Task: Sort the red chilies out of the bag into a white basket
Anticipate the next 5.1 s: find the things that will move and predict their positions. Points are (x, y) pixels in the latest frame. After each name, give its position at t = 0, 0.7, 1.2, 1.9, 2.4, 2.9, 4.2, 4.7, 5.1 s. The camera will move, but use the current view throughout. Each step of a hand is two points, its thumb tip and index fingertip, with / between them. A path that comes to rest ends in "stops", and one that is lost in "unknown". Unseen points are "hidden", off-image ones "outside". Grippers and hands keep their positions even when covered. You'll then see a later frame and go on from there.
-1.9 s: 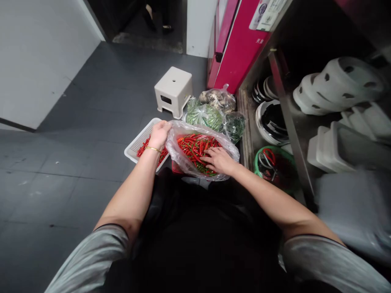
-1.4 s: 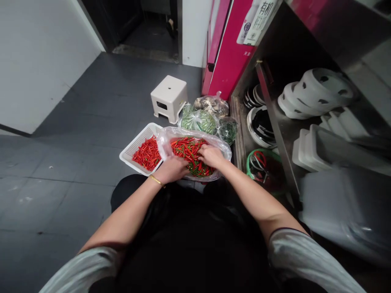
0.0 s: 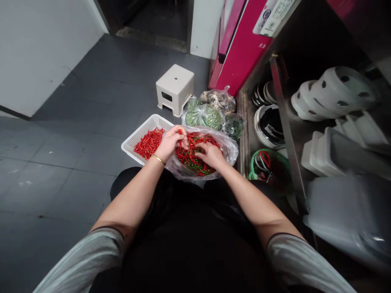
handful of red chilies: (180, 133) (191, 146) (187, 147) (179, 144) (192, 149) (191, 150) (189, 146) (189, 144) (195, 145)
left hand: (188, 136)/(187, 138) (197, 145)/(193, 149) (189, 150)/(187, 150) (189, 139)/(184, 141) (202, 155)/(194, 154) (200, 155)/(193, 157) (197, 150)/(194, 150) (201, 145)/(196, 146) (208, 151)/(201, 150)
right hand: (192, 152)/(195, 148) (195, 140)/(197, 143) (193, 147)/(194, 147) (197, 157)/(200, 155) (197, 144)/(203, 153) (194, 147)/(201, 156) (199, 143)/(202, 146) (195, 150)/(196, 138) (204, 137)/(198, 139)

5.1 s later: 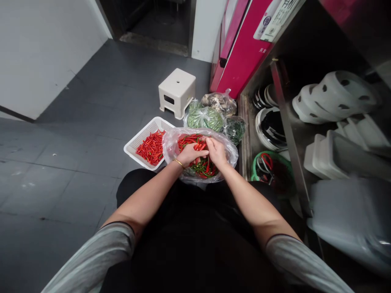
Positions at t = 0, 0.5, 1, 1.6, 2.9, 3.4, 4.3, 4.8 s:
handful of red chilies: (199, 147) (194, 142) (192, 141) (188, 143) (189, 145) (192, 147) (199, 149) (193, 147)
left hand: (211, 153)/(204, 153) (204, 143)/(200, 143) (203, 142)/(200, 138) (201, 145)/(194, 145) (199, 145)/(196, 140) (205, 146)/(201, 147) (207, 158)/(206, 155) (203, 153)/(201, 150)
right hand: (207, 139)/(201, 141) (196, 152)/(199, 161) (204, 146)/(204, 155) (204, 149)/(205, 150) (218, 152)/(218, 151) (203, 155)/(202, 157) (205, 147)/(208, 148) (212, 168)/(214, 164)

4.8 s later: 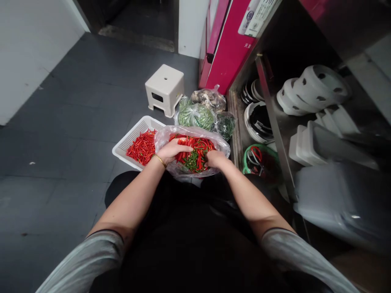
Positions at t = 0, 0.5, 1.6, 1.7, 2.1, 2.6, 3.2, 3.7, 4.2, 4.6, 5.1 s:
handful of red chilies: (185, 145) (189, 144) (192, 148) (191, 147) (189, 146) (184, 145) (177, 141) (185, 145) (190, 151) (157, 134) hidden
left hand: (194, 151)/(192, 147) (200, 148)/(199, 143) (200, 155)/(197, 150) (200, 154)/(196, 148) (198, 152)/(195, 146) (192, 141)/(190, 142) (180, 141)/(184, 138) (193, 145)/(195, 143) (199, 154)/(197, 150) (167, 134)/(165, 133) (134, 128)/(128, 126)
right hand: (204, 164)/(207, 160) (198, 152)/(207, 157) (199, 146)/(201, 148) (198, 155)/(203, 155) (200, 152)/(200, 150) (194, 150)/(196, 156) (200, 139)/(199, 141) (199, 140)/(204, 146) (195, 142)/(201, 146) (206, 152)/(208, 151) (203, 151)/(203, 150)

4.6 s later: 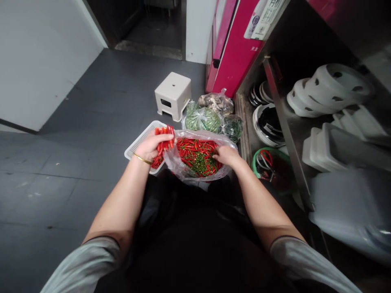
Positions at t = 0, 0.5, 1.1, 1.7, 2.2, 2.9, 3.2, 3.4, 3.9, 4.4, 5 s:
clear plastic bag of chilies: (200, 156) (200, 156) (200, 156) (198, 158) (202, 157) (202, 147) (205, 157) (206, 157) (205, 162) stops
left hand: (174, 138)/(172, 137) (144, 133)/(138, 131) (195, 153)/(193, 147) (189, 153)/(186, 147) (200, 153)/(201, 143) (175, 153)/(172, 157) (178, 164)/(174, 168) (181, 158)/(176, 163) (178, 166)/(179, 168) (205, 160)/(204, 163) (199, 154)/(200, 161)
right hand: (212, 156)/(215, 154) (210, 155)/(210, 154) (207, 160)/(203, 158) (203, 155)/(203, 146) (215, 150)/(212, 144) (230, 161)/(224, 159) (236, 178)/(235, 179) (228, 189)/(227, 184) (214, 174)/(215, 175) (211, 156)/(210, 154) (198, 170)/(197, 168)

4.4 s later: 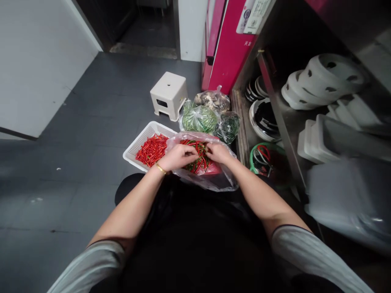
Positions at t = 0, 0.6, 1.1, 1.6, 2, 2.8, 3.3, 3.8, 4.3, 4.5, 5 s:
handful of red chilies: hidden hidden hidden (193, 160) (190, 158) (191, 147) (189, 150) (181, 148) (188, 151) (188, 150) (182, 148)
left hand: (199, 157)/(198, 160) (195, 151)/(197, 159) (201, 164)/(199, 165) (199, 160)/(198, 163) (195, 155)/(200, 159) (197, 148)/(197, 149) (188, 144)/(189, 149) (190, 143)/(185, 148) (198, 147)/(192, 152) (198, 147)/(192, 150) (190, 146)/(187, 146)
right hand: (207, 153)/(207, 152) (194, 167)/(193, 165) unknown

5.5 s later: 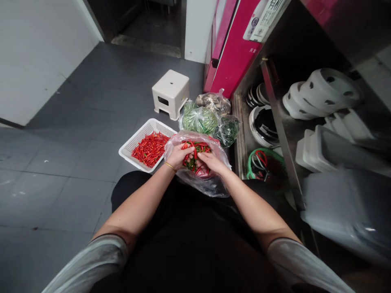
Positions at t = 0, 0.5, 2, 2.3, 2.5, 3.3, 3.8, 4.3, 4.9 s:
handful of red chilies: (186, 150) (186, 149) (183, 151) (186, 152) (188, 152) (194, 157) (182, 152) (186, 154) (191, 159)
left hand: (197, 148)/(192, 151) (196, 145)/(191, 150) (192, 147)/(189, 145) (197, 151)/(190, 152) (199, 151)/(191, 152) (203, 167)/(195, 157) (194, 147)/(188, 149) (197, 149)/(192, 151) (202, 161)/(197, 158)
right hand: (195, 154)/(196, 158) (191, 158)/(194, 165) (203, 169)/(198, 166) (203, 160)/(205, 163) (196, 160)/(201, 165) (198, 159)/(202, 160) (200, 148)/(199, 147) (201, 150)/(201, 155) (198, 152)/(199, 160)

